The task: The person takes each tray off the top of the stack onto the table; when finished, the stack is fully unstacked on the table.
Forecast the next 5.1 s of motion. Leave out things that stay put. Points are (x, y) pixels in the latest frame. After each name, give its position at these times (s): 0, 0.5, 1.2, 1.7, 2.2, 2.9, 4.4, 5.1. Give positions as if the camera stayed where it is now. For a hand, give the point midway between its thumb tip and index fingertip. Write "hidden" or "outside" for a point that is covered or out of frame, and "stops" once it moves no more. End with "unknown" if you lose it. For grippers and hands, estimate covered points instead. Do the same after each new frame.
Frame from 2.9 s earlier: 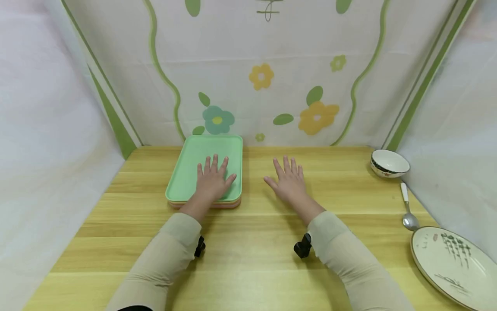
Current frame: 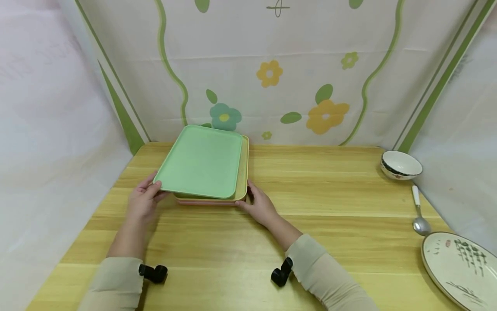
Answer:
green tray: (203, 159) (162, 155) (136, 165) hidden hidden (148, 170) stops
yellow tray: (241, 168) (241, 168) (241, 168) (241, 168) (241, 168) (241, 168) (241, 168) (213, 163)
left hand: (158, 175) (110, 182) (79, 184) unknown

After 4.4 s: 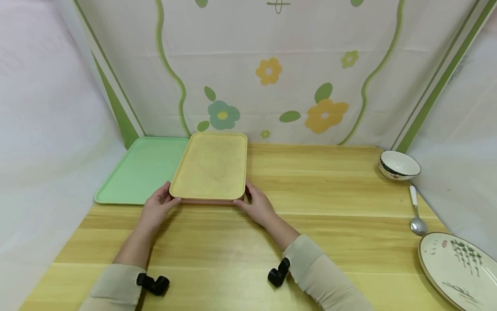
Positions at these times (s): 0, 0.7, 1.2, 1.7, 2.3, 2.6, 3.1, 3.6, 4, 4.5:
yellow tray: (212, 164) (212, 162) (211, 160) (214, 159) (248, 155) (266, 158) (281, 166) (280, 170) stops

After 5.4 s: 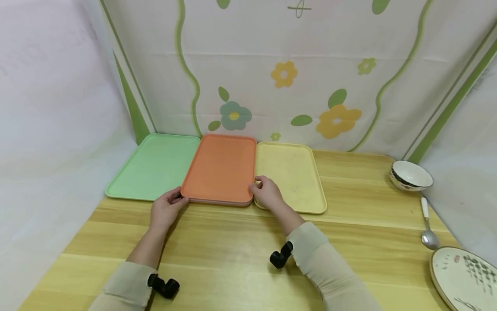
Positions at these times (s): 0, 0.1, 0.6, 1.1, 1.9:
orange tray: (222, 168) (221, 167) (222, 165) (221, 165) (261, 156)
right hand: (251, 181) (251, 182) (251, 179) (250, 175) (293, 171)

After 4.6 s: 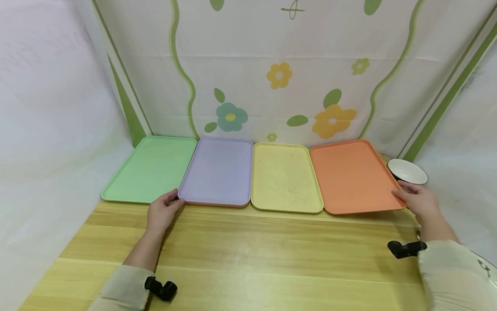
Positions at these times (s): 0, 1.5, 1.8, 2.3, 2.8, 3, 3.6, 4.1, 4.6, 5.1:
lavender tray: (219, 170) (219, 170) (219, 170) (219, 170) (219, 170) (219, 170) (219, 170) (218, 167) (222, 165) (248, 158)

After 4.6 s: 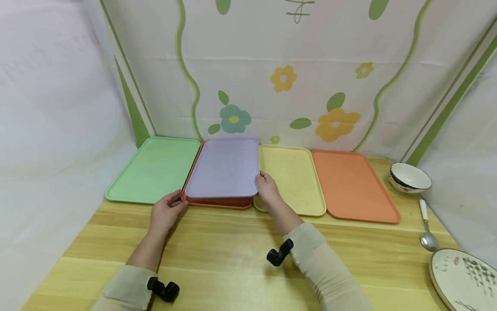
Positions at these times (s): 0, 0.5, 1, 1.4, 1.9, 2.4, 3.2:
lavender tray: (225, 167) (251, 160) (268, 160) (282, 162) (290, 176) (291, 206) (284, 238)
right hand: (258, 173) (287, 165) (313, 161) (326, 162) (330, 165) (327, 181) (312, 199)

